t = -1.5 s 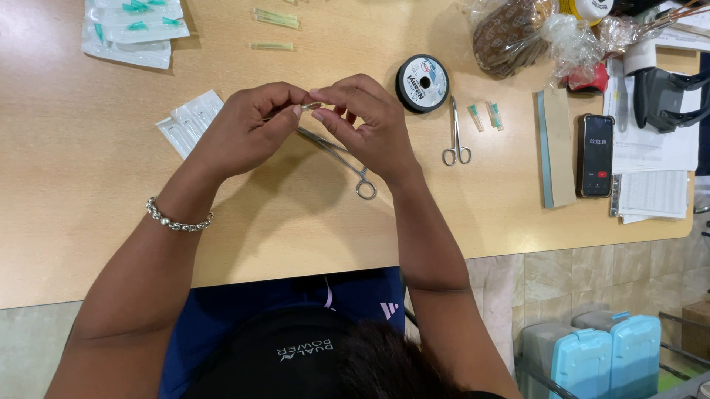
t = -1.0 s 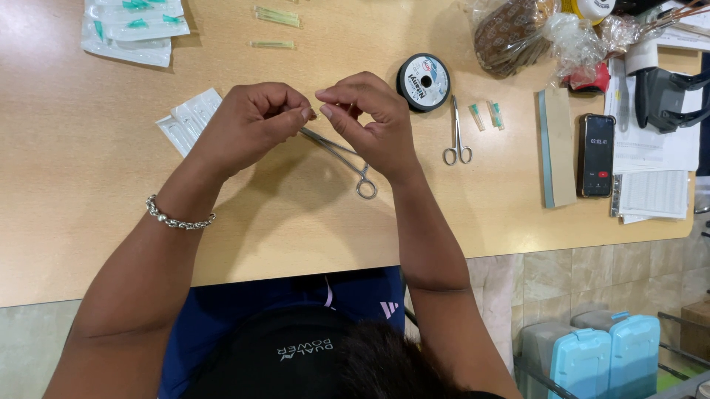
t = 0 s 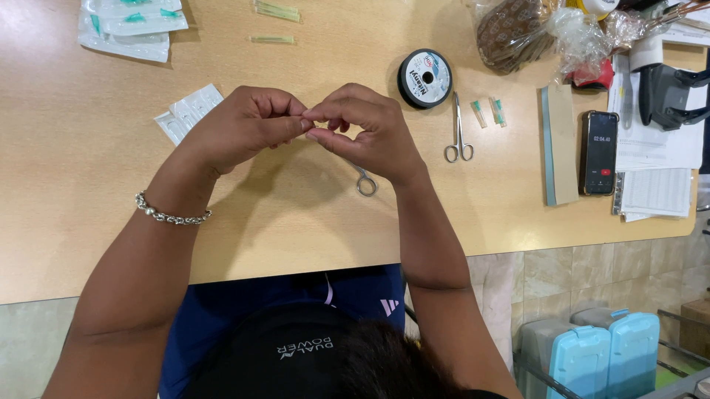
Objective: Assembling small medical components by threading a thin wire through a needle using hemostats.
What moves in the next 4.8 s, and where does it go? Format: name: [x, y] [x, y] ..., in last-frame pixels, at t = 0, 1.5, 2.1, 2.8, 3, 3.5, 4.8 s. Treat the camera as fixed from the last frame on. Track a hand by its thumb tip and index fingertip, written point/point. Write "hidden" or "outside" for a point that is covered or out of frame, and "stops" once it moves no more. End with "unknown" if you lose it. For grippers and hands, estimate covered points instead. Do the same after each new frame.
clear needle tube with coiled green line: [309, 122] [308, 115] [306, 119] [303, 116] [306, 110] [304, 110] [276, 18]
left hand: [305, 132]/[306, 134] [307, 121]/[306, 123] [307, 123]/[317, 107] [299, 119]/[311, 95] [299, 116]/[309, 93] [300, 114]/[306, 92] [291, 58]/[287, 54]
right hand: [306, 132]/[305, 112] [307, 119]/[305, 106] [310, 116]/[309, 107] [307, 117]/[310, 110] [310, 110]/[320, 103] [308, 107]/[309, 108] [355, 4]/[346, 5]

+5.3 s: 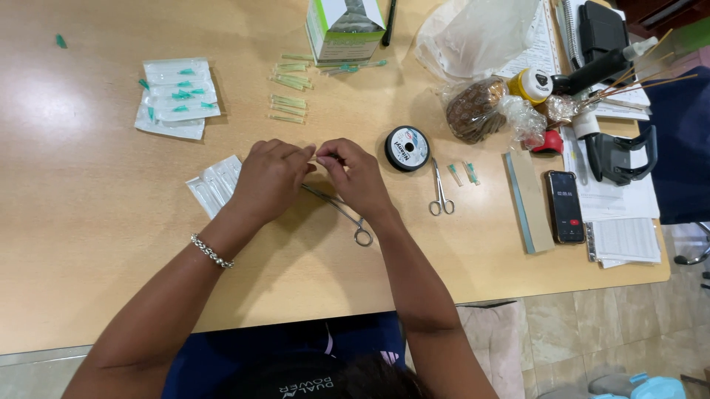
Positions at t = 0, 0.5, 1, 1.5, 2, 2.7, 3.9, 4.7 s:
hypodermic needle with green hub: [317, 156] [335, 148] [326, 160] [325, 172] stops
clear plastic needle cap: [312, 156] [309, 149] [287, 152] hidden hidden hidden hidden [271, 128]
black spool of green nylon line: [407, 147] [407, 147] [407, 147] [408, 147] [349, 147] [335, 150] [353, 160] [341, 160]
left hand: [308, 165]/[311, 158] [288, 155]/[295, 152] [275, 152]/[277, 145] [288, 153]/[286, 147] [325, 167]/[329, 147] [299, 148]/[304, 147] [286, 139]/[280, 114] [311, 162]/[293, 156]
right hand: [319, 158]/[319, 154] [345, 145]/[344, 145] [334, 165]/[335, 160] [393, 168]/[417, 121] [322, 176]/[377, 114] [336, 164]/[357, 124] [337, 164]/[346, 148] [333, 174]/[347, 163]

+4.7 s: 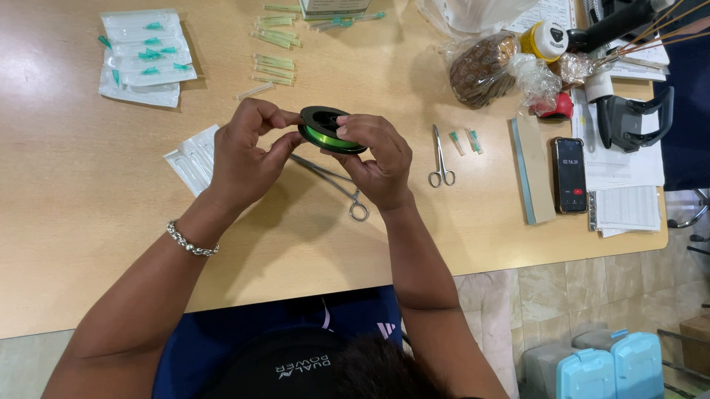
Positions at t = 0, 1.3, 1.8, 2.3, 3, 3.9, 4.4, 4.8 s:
black spool of green nylon line: [332, 130] [358, 214] [382, 183] [404, 162] [398, 130] stops
small steel scissors: [439, 160] [439, 160] [439, 160] [439, 160] [439, 160] [465, 156] [393, 135] [414, 156]
thin strand of nylon line: hidden hidden hidden hidden [371, 110] [364, 113] [365, 109] [368, 86]
right hand: [324, 146]/[339, 134] [348, 212]/[314, 186] [364, 151]/[357, 157] [391, 132]/[385, 137] [377, 113]/[378, 110] [450, 168]/[453, 165] [379, 128]/[370, 156] [398, 156]/[397, 150]

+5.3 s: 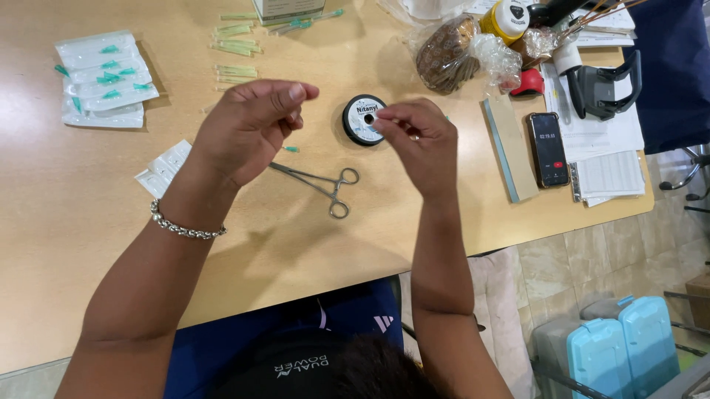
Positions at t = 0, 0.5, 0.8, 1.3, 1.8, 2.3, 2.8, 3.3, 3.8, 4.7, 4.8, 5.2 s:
hypodermic needle with green hub: [286, 149] [286, 149] [286, 149] [286, 149] [286, 149] [292, 138] [298, 129] [241, 123] [239, 122] [244, 128] stops
small steel scissors: [396, 144] [412, 142] stops
thin strand of nylon line: [342, 109] [299, 89] [313, 82] [294, 86] [294, 85] [417, 40] [400, 65] [288, 146] [278, 159] stops
left hand: [299, 93]/[309, 91] [296, 89]/[306, 97] [291, 88]/[284, 61] [290, 86]/[289, 77] [292, 81]/[290, 78] [295, 148]/[297, 126] [282, 128]/[291, 132] [240, 125]/[240, 112] [237, 123]/[236, 110] [243, 127]/[242, 114] stops
right hand: [375, 123]/[379, 116] [301, 87]/[301, 88] [318, 77]/[320, 75] [287, 118]/[299, 53] [292, 90]/[293, 95] [414, 43]/[416, 49] [402, 66]/[400, 64] [289, 148]/[293, 147] [282, 159]/[285, 157] [288, 157]/[289, 156] stops

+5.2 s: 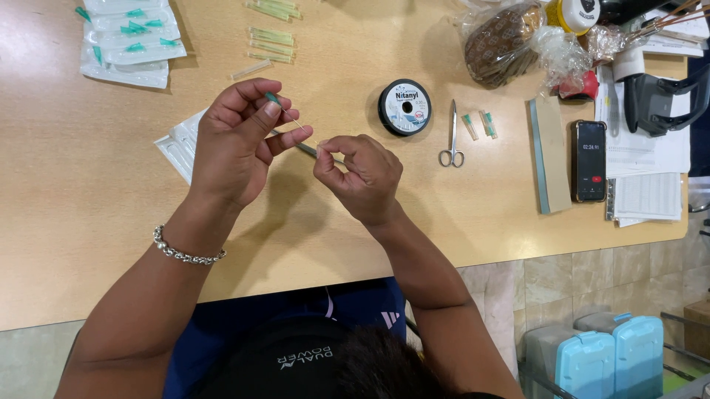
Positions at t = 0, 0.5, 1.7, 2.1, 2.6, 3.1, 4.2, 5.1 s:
thin strand of nylon line: [316, 145] [315, 144] [317, 146] [317, 146] [317, 146] [334, 131] [315, 146] [318, 148]
right hand: [324, 143]/[325, 144] [324, 142]/[325, 142] [325, 144]/[326, 145] [325, 143]/[325, 144] [326, 144]/[327, 145] [341, 132]/[337, 132] [324, 145]/[325, 145] [322, 148]/[327, 150]

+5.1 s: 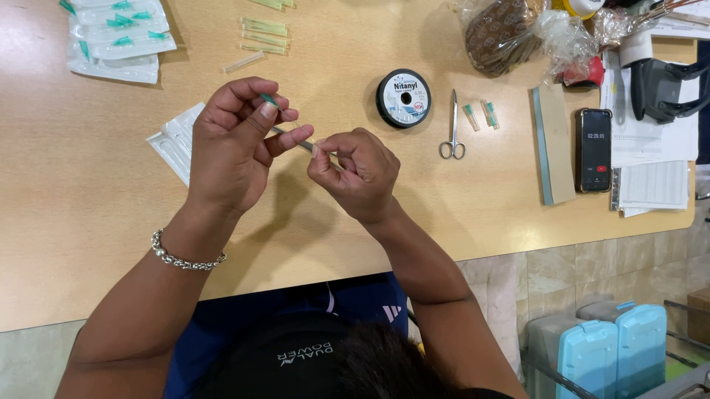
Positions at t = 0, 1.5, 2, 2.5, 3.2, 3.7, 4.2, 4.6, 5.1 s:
hypodermic needle with green hub: [275, 105] [272, 99] [238, 80] [269, 97] [282, 104] [320, 145] stops
thin strand of nylon line: [313, 143] [305, 131] [308, 133] [297, 138] [307, 143] [341, 117] [319, 185] [320, 198] [372, 108]
left hand: [273, 105]/[272, 90] [275, 103]/[275, 85] [244, 80]/[229, 56] [273, 100]/[256, 70] [282, 106]/[255, 73] [319, 149]/[313, 119] [317, 143]/[317, 129] [319, 147]/[325, 138] [315, 147]/[321, 134]
right hand: [318, 143]/[323, 145] [304, 136]/[306, 124] [312, 136]/[326, 130] [301, 141]/[313, 138] [301, 148]/[324, 121] [364, 93]/[359, 101] [382, 85]/[378, 98] [331, 131]/[330, 119] [444, 67]/[446, 68]

